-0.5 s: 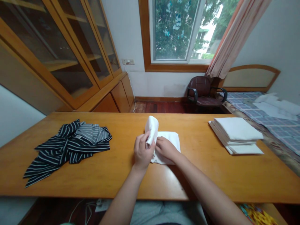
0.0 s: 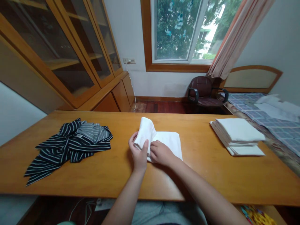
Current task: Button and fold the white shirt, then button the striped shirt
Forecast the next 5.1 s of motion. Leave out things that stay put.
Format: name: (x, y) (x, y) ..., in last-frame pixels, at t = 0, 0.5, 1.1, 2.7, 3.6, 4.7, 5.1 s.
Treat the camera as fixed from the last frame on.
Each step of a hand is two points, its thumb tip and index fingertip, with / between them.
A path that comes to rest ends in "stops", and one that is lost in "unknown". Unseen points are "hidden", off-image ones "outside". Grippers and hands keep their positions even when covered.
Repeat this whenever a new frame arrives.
left hand: (146, 140)/(135, 135) (138, 144)/(133, 137) (138, 141)/(134, 135) (166, 150)/(171, 135) (152, 150)/(160, 141) (160, 134)/(161, 127) (157, 134)/(157, 127)
right hand: (150, 152)/(148, 153) (148, 146)/(146, 136) (147, 144)/(147, 131) unknown

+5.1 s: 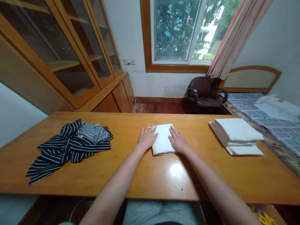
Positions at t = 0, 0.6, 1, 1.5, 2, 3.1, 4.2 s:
white shirt: (163, 138) (164, 138) (164, 138) (163, 139) (156, 143) (155, 142) (158, 140)
left hand: (157, 134)/(157, 128) (164, 142)/(162, 131) (161, 142)/(160, 132) (152, 136)/(147, 128) (149, 138)/(147, 130) (147, 137)/(143, 130) (148, 140)/(144, 132)
right hand: (169, 137)/(169, 129) (164, 134)/(163, 127) (169, 132)/(169, 125) (173, 138)/(173, 131) (166, 141)/(166, 133) (165, 136)/(162, 132) (165, 134)/(165, 136)

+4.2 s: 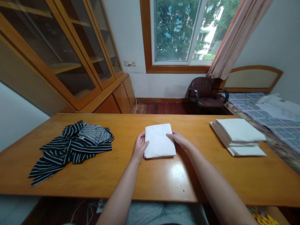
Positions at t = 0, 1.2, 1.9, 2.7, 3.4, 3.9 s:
left hand: (149, 141)/(145, 133) (155, 135)/(155, 128) (150, 135)/(150, 129) (149, 145)/(144, 134) (152, 143)/(146, 133) (149, 145)/(147, 135)
right hand: (166, 135)/(166, 136) (160, 136)/(161, 129) (164, 139)/(166, 130) (172, 144)/(172, 137) (171, 144)/(173, 136) unknown

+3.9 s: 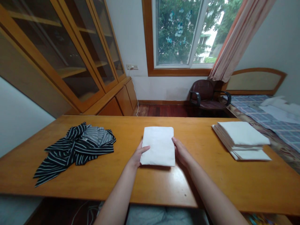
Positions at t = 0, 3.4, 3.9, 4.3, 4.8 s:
white shirt: (158, 146) (247, 129) (247, 132) stops

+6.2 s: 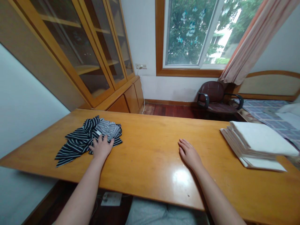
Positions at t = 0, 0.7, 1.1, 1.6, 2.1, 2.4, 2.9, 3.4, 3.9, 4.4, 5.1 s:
black and white striped shirt: (91, 137) (154, 140) (164, 146) (163, 146) (161, 148) (163, 148) (170, 148) (169, 149) (169, 150) (168, 148) (170, 149)
left hand: (112, 139)/(107, 136) (151, 149)/(153, 152) (158, 150)/(159, 143) (151, 146)/(153, 143) (148, 148)/(152, 151) (142, 141)/(144, 140) (139, 138)/(140, 138) (140, 139)/(140, 138) (141, 151)/(140, 143) (134, 147)/(132, 142) (125, 138)/(123, 136)
right hand: (181, 148)/(177, 143) (180, 147)/(178, 141) (178, 149)/(178, 144) (181, 150)/(178, 145) (183, 139)/(181, 140) (194, 137)/(191, 139) (222, 131)/(221, 132) (178, 158)/(177, 150) (189, 150)/(188, 150) (204, 144)/(203, 140) (201, 145)/(202, 141)

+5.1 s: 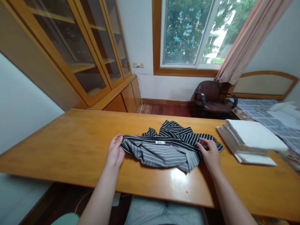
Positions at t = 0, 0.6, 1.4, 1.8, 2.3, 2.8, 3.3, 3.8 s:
black and white striped shirt: (169, 148) (170, 148) (169, 147) (169, 144) (170, 140) (165, 141) (159, 141) (162, 153)
left hand: (123, 137)/(121, 135) (139, 155)/(131, 138) (141, 149)/(142, 135) (130, 138)/(131, 132) (164, 153)/(157, 129) (148, 133)/(149, 128) (153, 119)/(152, 110) (145, 136)/(146, 127)
right hand: (198, 142)/(199, 139) (201, 149)/(206, 163) (196, 144)/(199, 153) (206, 136)/(201, 136) (172, 139)/(165, 137) (173, 141)/(172, 130) (159, 157)/(154, 147) (179, 140)/(177, 141)

